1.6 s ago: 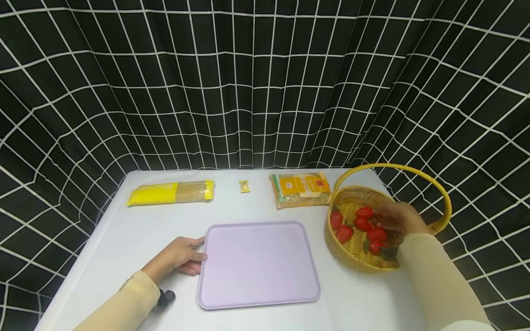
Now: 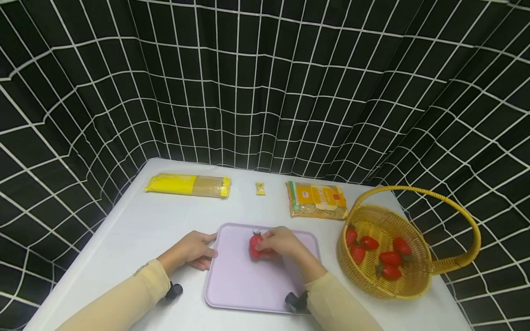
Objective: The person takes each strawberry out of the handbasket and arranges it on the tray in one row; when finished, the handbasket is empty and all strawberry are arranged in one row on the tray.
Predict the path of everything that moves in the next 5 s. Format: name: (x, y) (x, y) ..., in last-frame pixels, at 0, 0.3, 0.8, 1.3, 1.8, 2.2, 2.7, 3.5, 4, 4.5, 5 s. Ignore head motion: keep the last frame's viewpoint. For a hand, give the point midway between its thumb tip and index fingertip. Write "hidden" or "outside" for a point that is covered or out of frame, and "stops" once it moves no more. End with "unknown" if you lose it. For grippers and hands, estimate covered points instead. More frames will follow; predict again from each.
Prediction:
red strawberry: (257, 246) (237, 240) (229, 235) stops
red strawberry: (350, 236) (350, 236) (350, 236) (350, 236) (351, 236) (352, 235) (357, 229) (244, 238) (239, 234) stops
right hand: (266, 248) (244, 240) (236, 239) (245, 234) (354, 229) (360, 235) (362, 223) (252, 235) (246, 232) (319, 231) (382, 235)

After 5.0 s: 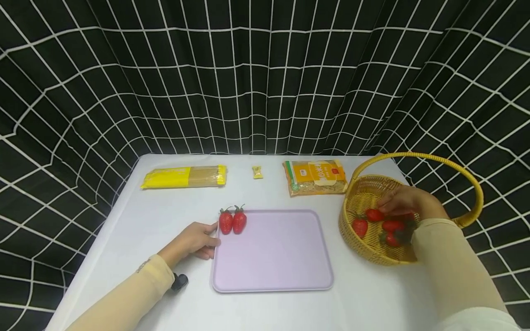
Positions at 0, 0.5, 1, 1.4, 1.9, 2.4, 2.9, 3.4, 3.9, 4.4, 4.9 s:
red strawberry: (374, 215) (366, 213) (369, 212) (280, 224) (256, 222) stops
red strawberry: (359, 226) (359, 226) (359, 226) (359, 226) (359, 226) (359, 226) (359, 226) (359, 226) (357, 227) (334, 212) (272, 222)
right hand: (383, 207) (371, 212) (371, 211) (287, 221) (265, 221) (263, 220) (336, 204) (374, 218) (359, 226) (338, 209) (281, 218)

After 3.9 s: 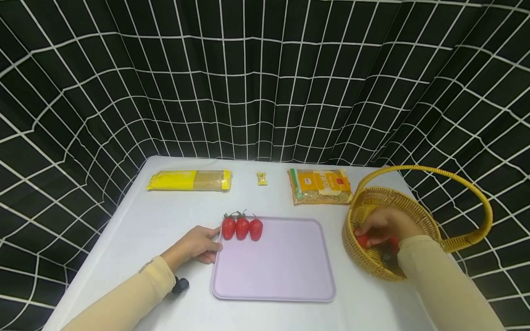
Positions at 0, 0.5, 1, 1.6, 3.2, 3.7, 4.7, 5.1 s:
red strawberry: (362, 238) (338, 221) (276, 229) (270, 230) stops
red strawberry: (410, 226) (410, 226) (410, 226) (410, 226) hidden hidden (286, 228) (284, 229)
right hand: (364, 237) (343, 219) (285, 225) (282, 222) unknown

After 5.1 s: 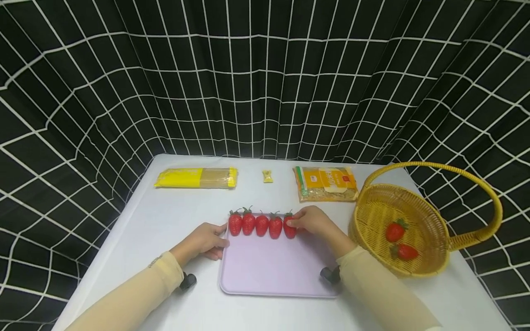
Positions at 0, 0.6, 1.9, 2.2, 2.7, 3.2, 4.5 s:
red strawberry: (395, 232) (395, 232) (317, 221) (308, 224) stops
red strawberry: (406, 252) (406, 252) (406, 252) (406, 252) (406, 252) (406, 252) (392, 233)

